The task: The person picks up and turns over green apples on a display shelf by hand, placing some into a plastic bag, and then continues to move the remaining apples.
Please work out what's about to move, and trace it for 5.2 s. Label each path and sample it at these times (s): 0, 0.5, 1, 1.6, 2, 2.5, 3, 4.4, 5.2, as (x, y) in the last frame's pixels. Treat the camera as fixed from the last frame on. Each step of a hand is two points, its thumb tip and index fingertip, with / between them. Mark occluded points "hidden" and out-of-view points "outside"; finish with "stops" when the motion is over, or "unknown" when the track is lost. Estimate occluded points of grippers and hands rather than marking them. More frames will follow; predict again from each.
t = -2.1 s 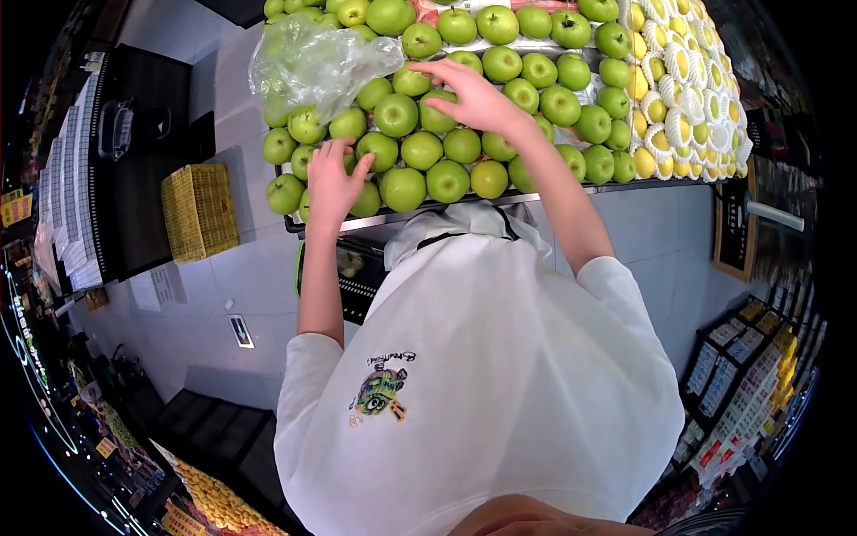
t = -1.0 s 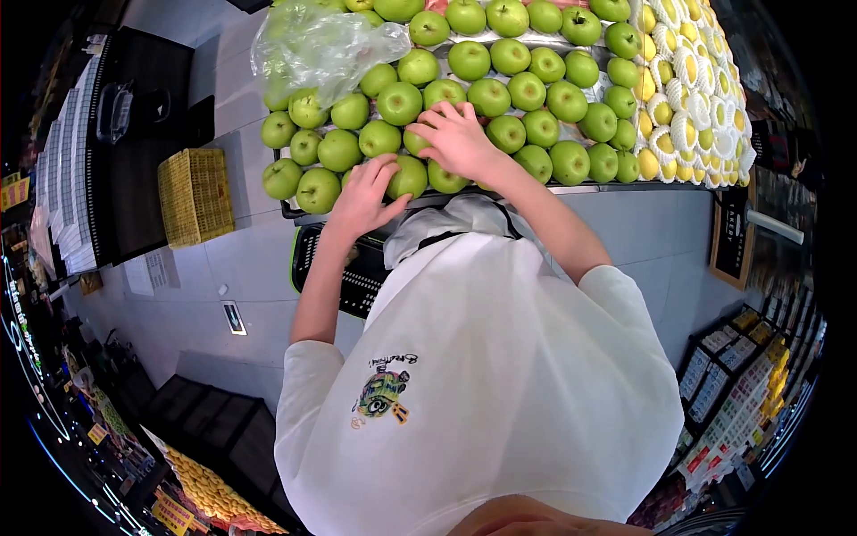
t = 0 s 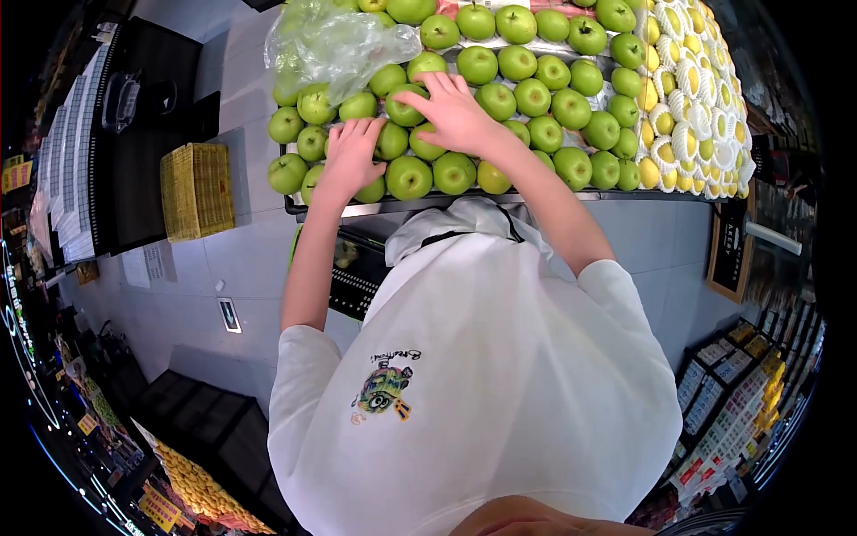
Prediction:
left hand: (379, 165)/(384, 120) (380, 164)/(382, 122) (381, 165)/(378, 125) (349, 188)/(331, 175) (385, 197)/(349, 170) (380, 202)/(353, 169) (383, 199)/(359, 169) (344, 207)/(305, 199) (339, 212)/(301, 182)
right hand: (420, 130)/(398, 96) (409, 129)/(388, 97) (414, 129)/(387, 100) (418, 123)/(400, 88) (440, 134)/(434, 108) (516, 116)/(525, 97) (537, 120)/(547, 103) (473, 133)/(479, 114) (331, 215)/(313, 183)

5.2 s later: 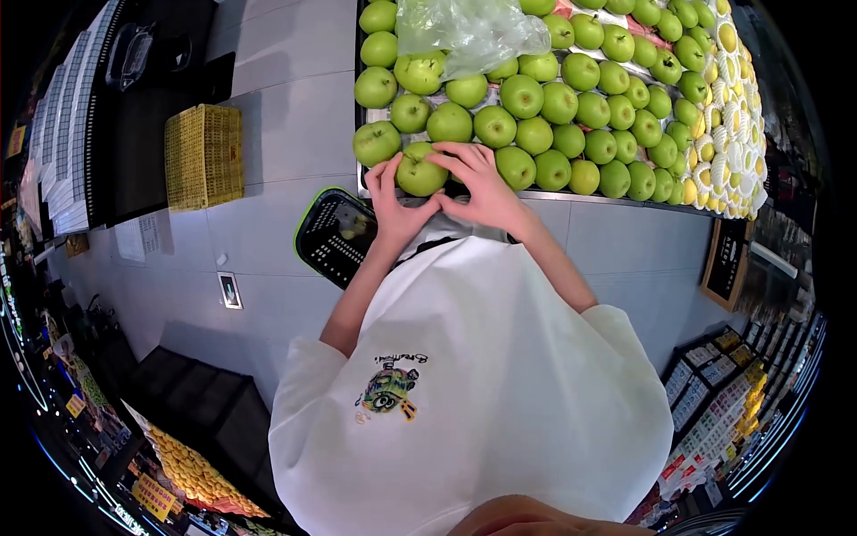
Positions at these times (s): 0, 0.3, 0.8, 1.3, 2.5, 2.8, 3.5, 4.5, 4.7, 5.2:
clear plastic bag: (469, 32) (469, 32) (469, 32) (469, 32) (469, 32) (469, 32) (469, 32) (681, 72) (668, 82) (663, 94)
green apple: (420, 169) (427, 174) (425, 170) (419, 163) (414, 189) (419, 181) (422, 165) stops
left hand: (435, 193)/(400, 155) (435, 196)/(405, 156) (391, 158)/(426, 173) (391, 166)/(410, 188) (421, 214)/(401, 170) (427, 206)/(401, 160) (433, 192)/(407, 148) (446, 144)/(440, 110) (444, 150)/(450, 103) (443, 149)/(448, 106)
right hand: (442, 198)/(430, 160) (449, 215)/(434, 161) (419, 206)/(421, 144) (419, 195)/(419, 137) (445, 213)/(450, 166) (454, 184)/(451, 153) (455, 179)/(454, 146) (666, 104)/(690, 89) (649, 112)/(685, 98) (527, 143)/(535, 114)

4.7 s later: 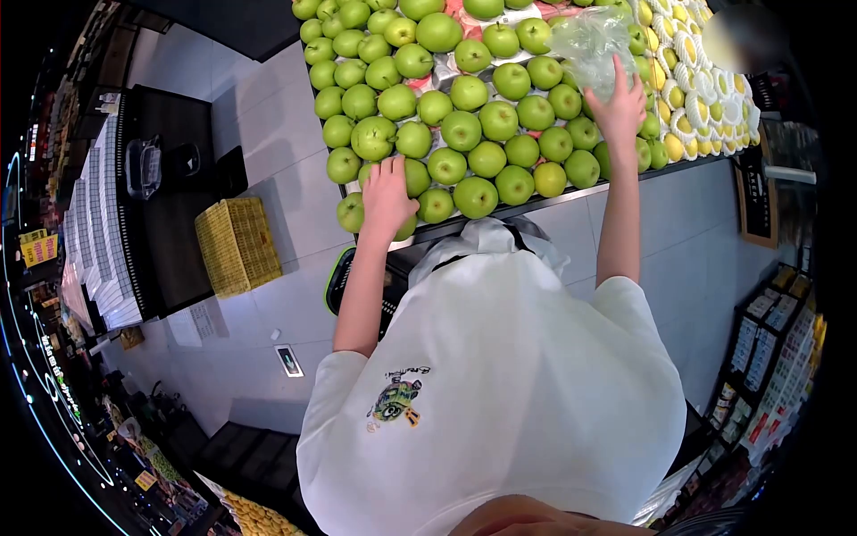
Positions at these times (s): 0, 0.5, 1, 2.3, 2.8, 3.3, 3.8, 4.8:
left hand: (410, 201)/(401, 160) (409, 201)/(399, 163) (416, 201)/(390, 163) (373, 192)/(374, 173) (375, 186)/(374, 171) (416, 202)/(397, 153) (420, 175)/(397, 145) (437, 135)/(415, 123)
right hand: (587, 88)/(614, 56) (469, 172)/(464, 145) (423, 202)/(396, 171) (408, 201)/(390, 161) (413, 195)/(397, 160) (461, 168)/(456, 145) (471, 173)/(467, 152) (449, 157)/(444, 120)

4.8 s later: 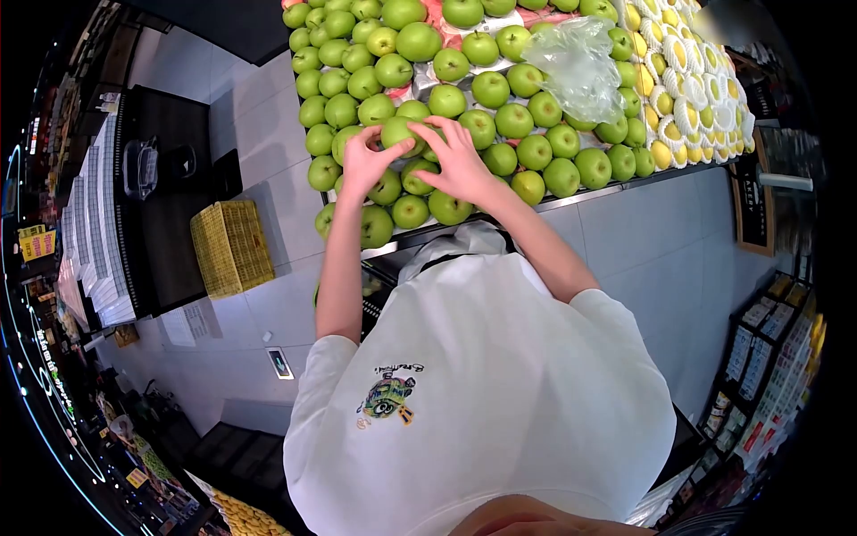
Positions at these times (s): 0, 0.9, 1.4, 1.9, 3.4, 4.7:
left hand: (410, 144)/(392, 132) (335, 148)/(338, 154) (336, 147)/(337, 148) (360, 172)/(357, 125) (370, 164)/(347, 125) (366, 166)/(350, 123)
right hand: (421, 166)/(415, 130) (403, 169)/(385, 136) stops

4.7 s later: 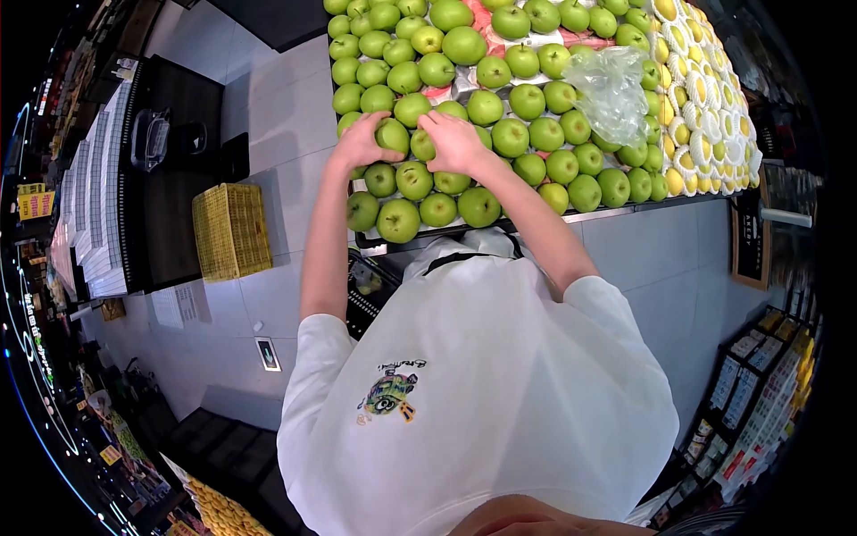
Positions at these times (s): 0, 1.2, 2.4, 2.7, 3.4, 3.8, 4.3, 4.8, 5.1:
left hand: (400, 159)/(387, 114) (400, 151)/(379, 123) (402, 138)/(376, 124) (406, 137)/(379, 121) (410, 148)/(368, 104) (396, 157)/(389, 115) (400, 148)/(394, 117) (400, 155)/(394, 120) (400, 157)/(394, 119)
right hand: (433, 164)/(424, 129) (438, 163)/(417, 134) (431, 161)/(412, 141) (436, 159)/(413, 144) (439, 157)/(422, 135) (439, 157)/(425, 135) stops

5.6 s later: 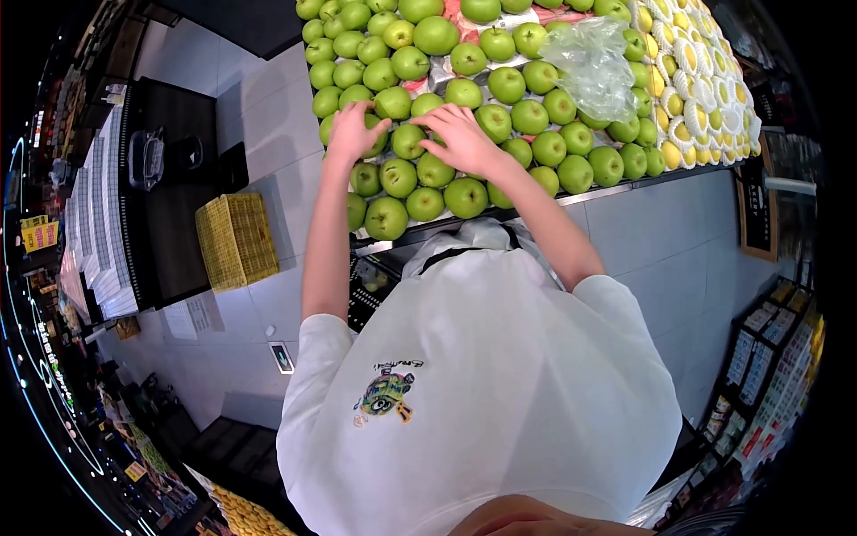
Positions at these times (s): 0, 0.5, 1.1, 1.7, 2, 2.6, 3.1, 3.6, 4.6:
left hand: (385, 117)/(369, 102) (376, 164)/(371, 119) (375, 164)/(375, 121) (366, 139)/(358, 123) (366, 139)/(360, 125) (356, 133)/(351, 126) (325, 149)/(327, 156) (325, 160)/(323, 156) (345, 183)/(326, 149)
right hand: (424, 147)/(415, 123) (414, 122)/(409, 103) (397, 118)/(384, 93) (395, 120)/(380, 92) (393, 111)/(385, 93) (397, 114)/(383, 85) (350, 146)/(345, 127) (346, 132)/(345, 118) (352, 156)/(347, 131)

